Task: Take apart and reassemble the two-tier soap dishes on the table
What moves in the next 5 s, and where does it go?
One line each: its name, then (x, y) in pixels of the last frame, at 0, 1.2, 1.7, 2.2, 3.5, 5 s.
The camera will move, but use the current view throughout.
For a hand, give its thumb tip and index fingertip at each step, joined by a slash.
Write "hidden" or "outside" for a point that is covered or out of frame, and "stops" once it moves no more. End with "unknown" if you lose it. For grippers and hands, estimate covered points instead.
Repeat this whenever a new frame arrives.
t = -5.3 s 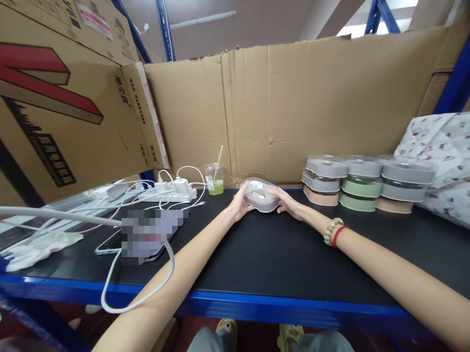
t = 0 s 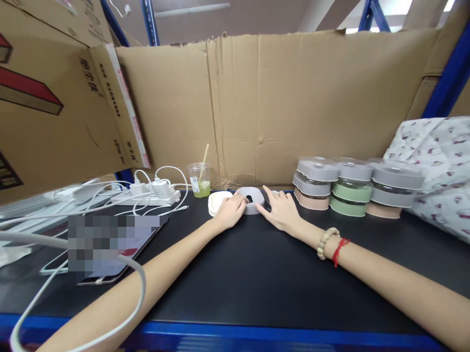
clear soap dish lid: (318, 163) (301, 159) (262, 178) (260, 182) (294, 174) (267, 183)
grey soap dish shell: (317, 172) (300, 170) (260, 190) (253, 187) (282, 173) (257, 184)
cream soap dish tray: hidden hidden hidden (269, 219) (230, 185) (218, 199)
left hand: (241, 201)/(248, 205) (246, 203)/(249, 206) (253, 197)/(246, 178) (259, 203)/(255, 177) (231, 196)/(231, 196) (251, 191)/(249, 183)
right hand: (256, 205)/(263, 187) (291, 179)/(288, 174) (260, 202)/(262, 195) (259, 206)/(263, 178) (278, 185)/(298, 168) (259, 203)/(269, 174)

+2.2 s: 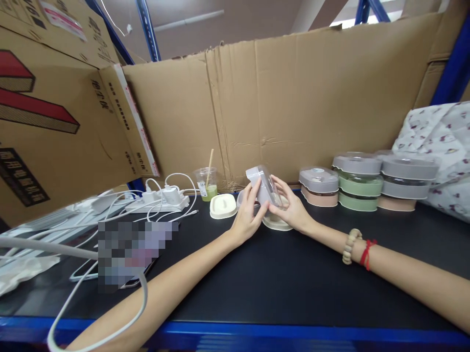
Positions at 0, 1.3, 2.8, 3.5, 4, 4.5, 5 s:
clear soap dish lid: (266, 183) (299, 173) (273, 183) (286, 191) (279, 195) (286, 197) (286, 197)
grey soap dish shell: (259, 189) (288, 172) (263, 185) (246, 196) (248, 196) (250, 191) (257, 193)
cream soap dish tray: (278, 219) (237, 188) (226, 201) stops
left hand: (267, 203)/(261, 178) (239, 198)/(239, 199) (258, 193)/(255, 184) (239, 191)/(249, 194) (244, 197)/(247, 192) (249, 189)/(256, 191) (250, 192)/(263, 192)
right hand: (267, 207)/(269, 179) (284, 184)/(304, 166) (266, 204)/(275, 175) (279, 192)/(281, 184) (271, 206)/(265, 189) (265, 211)/(252, 203) (256, 225)/(251, 198)

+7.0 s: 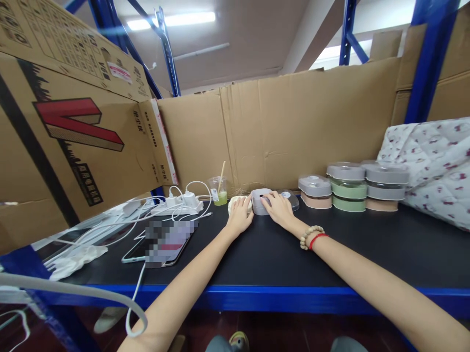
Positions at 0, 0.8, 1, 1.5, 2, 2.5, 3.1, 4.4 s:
clear soap dish lid: (314, 182) (313, 183) (312, 184) (282, 178) (259, 185) (250, 190) (287, 196) (288, 198)
grey soap dish shell: (315, 190) (312, 190) (311, 190) (281, 186) (257, 192) (246, 198) (239, 195) (237, 196)
left hand: (249, 211)/(251, 195) (249, 215)/(253, 201) (249, 215)/(254, 201) (259, 214)/(252, 193) (247, 192)/(247, 187) (234, 190)/(254, 189) (224, 192)/(252, 195) (224, 192)/(249, 196)
right hand: (264, 200)/(263, 198) (303, 194)/(314, 181) (303, 194)/(310, 180) (278, 194)/(283, 178) (257, 202)/(264, 183) (257, 201)/(256, 186) (280, 190)/(281, 187) (279, 204)/(283, 200)

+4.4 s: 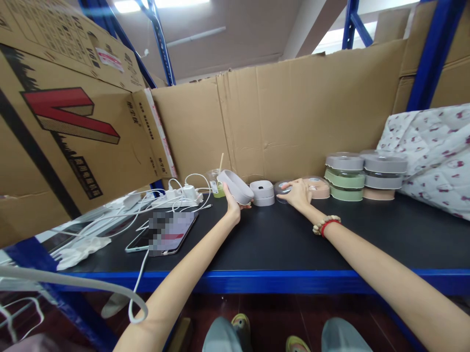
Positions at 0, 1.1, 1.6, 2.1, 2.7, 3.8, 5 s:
grey soap dish shell: (236, 187) (237, 186) (247, 185) (250, 181) (246, 183) (269, 173) (259, 185)
left hand: (223, 184)/(247, 187) (225, 181)/(248, 186) (245, 179)/(250, 183) unknown
right hand: (278, 195)/(281, 190) (276, 188)/(283, 185) (248, 206)/(246, 185) (249, 201)/(248, 184) (251, 195)/(248, 185) (267, 179)/(267, 179) (264, 194)/(260, 184)

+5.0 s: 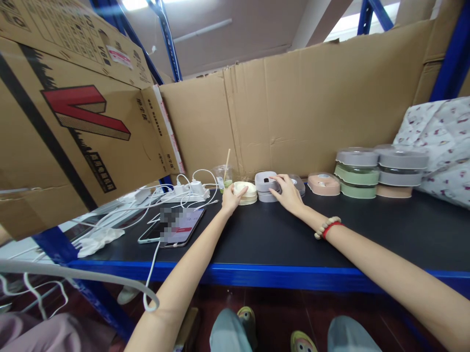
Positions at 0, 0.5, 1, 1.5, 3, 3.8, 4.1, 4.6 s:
pink soap dish with clear lid: (324, 184) (324, 184) (324, 184) (324, 184) (320, 180) (253, 199) (254, 207) (256, 209)
left hand: (247, 188)/(239, 187) (250, 197)/(240, 188) (243, 190)/(238, 185) (238, 187)/(239, 189) (241, 187)/(242, 188) (228, 179)/(240, 185) (225, 182)/(241, 195) (226, 186)/(239, 195)
right hand: (271, 190)/(267, 180) (273, 191)/(268, 183) (275, 189)/(270, 182) (281, 185)/(275, 178) (308, 181)/(322, 173) (259, 213)/(251, 191) (260, 219)/(251, 196) (261, 216)/(252, 197)

